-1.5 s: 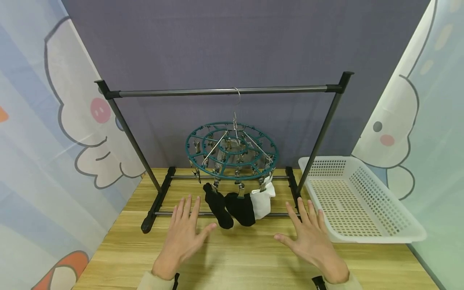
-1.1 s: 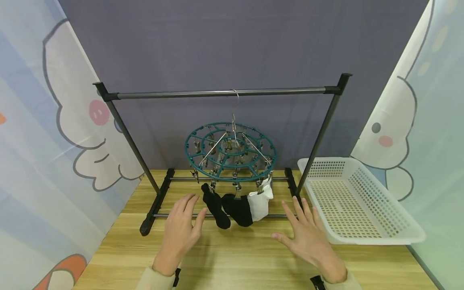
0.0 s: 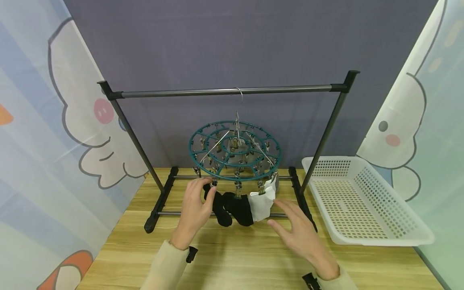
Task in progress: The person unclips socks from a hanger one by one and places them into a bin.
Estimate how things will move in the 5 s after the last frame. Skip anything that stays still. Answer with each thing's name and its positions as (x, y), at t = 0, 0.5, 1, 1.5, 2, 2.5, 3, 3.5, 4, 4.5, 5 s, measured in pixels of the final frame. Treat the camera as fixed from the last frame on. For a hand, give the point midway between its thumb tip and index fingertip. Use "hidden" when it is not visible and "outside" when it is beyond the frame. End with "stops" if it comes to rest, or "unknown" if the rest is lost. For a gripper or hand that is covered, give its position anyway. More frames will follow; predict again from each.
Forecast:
black sock: (221, 208) (227, 213) (236, 215) (242, 220) (244, 223) (243, 223) (244, 227) (254, 225) (274, 214) (304, 194) (335, 187)
left hand: (213, 186) (221, 190) (232, 190) (240, 193) (242, 195) (241, 195) (240, 194) (236, 194) (231, 193) (225, 190) (221, 189)
right hand: (272, 214) (260, 213) (248, 207) (243, 207) (242, 208) (241, 209) (241, 215) (255, 214) (278, 203) (314, 183) (351, 174)

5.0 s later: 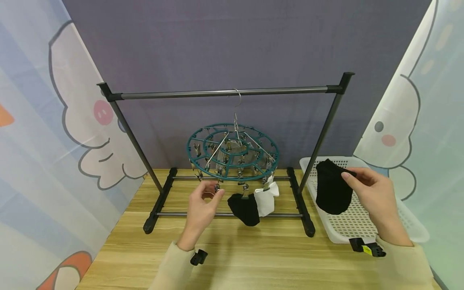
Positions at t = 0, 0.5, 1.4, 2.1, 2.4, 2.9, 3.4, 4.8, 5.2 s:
black sock: (333, 188) (343, 198) (353, 214) stops
right hand: (348, 175) (358, 187) (367, 197) (328, 182) (306, 183) (279, 189) (259, 198) (247, 205) (246, 206)

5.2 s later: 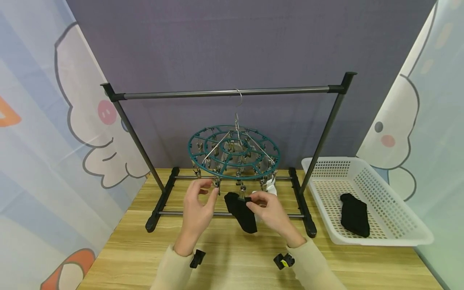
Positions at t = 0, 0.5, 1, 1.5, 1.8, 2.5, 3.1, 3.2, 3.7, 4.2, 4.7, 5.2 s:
black sock: (242, 212) (243, 215) (244, 218) (243, 220) (244, 219) (245, 219) (248, 222) (249, 222) (259, 220) (273, 211) (295, 196) (320, 187)
left hand: (215, 188) (227, 194) (241, 192) (241, 194) (241, 195) (240, 197) (238, 195) (237, 194) (235, 193) (233, 191) (230, 189) (229, 188)
right hand: (247, 206) (245, 207) (243, 209) (243, 209) (243, 209) (243, 211) (249, 215) (251, 215) (261, 213) (279, 204) (306, 186) (337, 176)

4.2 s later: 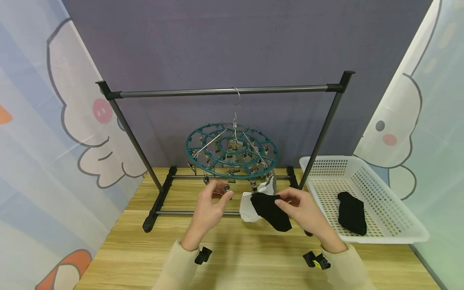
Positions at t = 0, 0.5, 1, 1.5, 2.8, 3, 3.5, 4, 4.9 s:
black sock: (271, 211) (293, 196) (318, 187) (350, 184) (338, 215) stops
right hand: (277, 203) (304, 185) (335, 175) (367, 177) (353, 186) (341, 183) (301, 186) (273, 195) (252, 201)

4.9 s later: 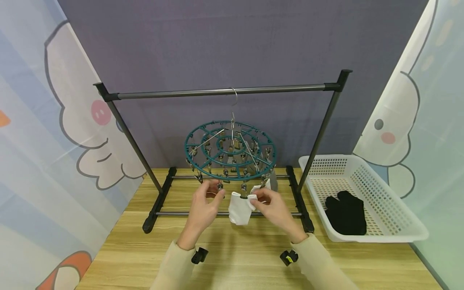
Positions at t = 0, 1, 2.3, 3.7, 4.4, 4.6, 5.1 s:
white sock: (240, 209) (242, 213) (239, 220) (251, 225) (274, 209) (283, 204) (301, 196)
left hand: (222, 189) (213, 191) (236, 195) (232, 193) (228, 191) (227, 190) (224, 189)
right hand: (251, 201) (247, 204) (243, 207) (254, 214) (283, 196) (293, 191) (315, 182)

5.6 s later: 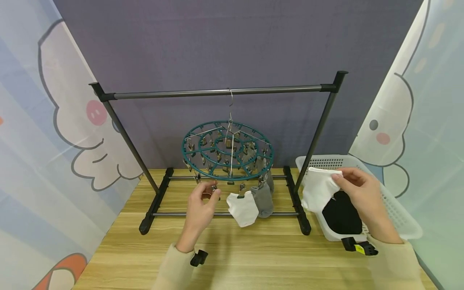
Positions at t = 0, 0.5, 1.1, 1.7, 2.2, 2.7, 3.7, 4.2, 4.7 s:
white sock: (319, 189) (333, 193) (345, 197) (347, 205) (354, 223) stops
right hand: (337, 177) (357, 182) (375, 187) (369, 198) (380, 200) (359, 184) (285, 181) (262, 190) (250, 195)

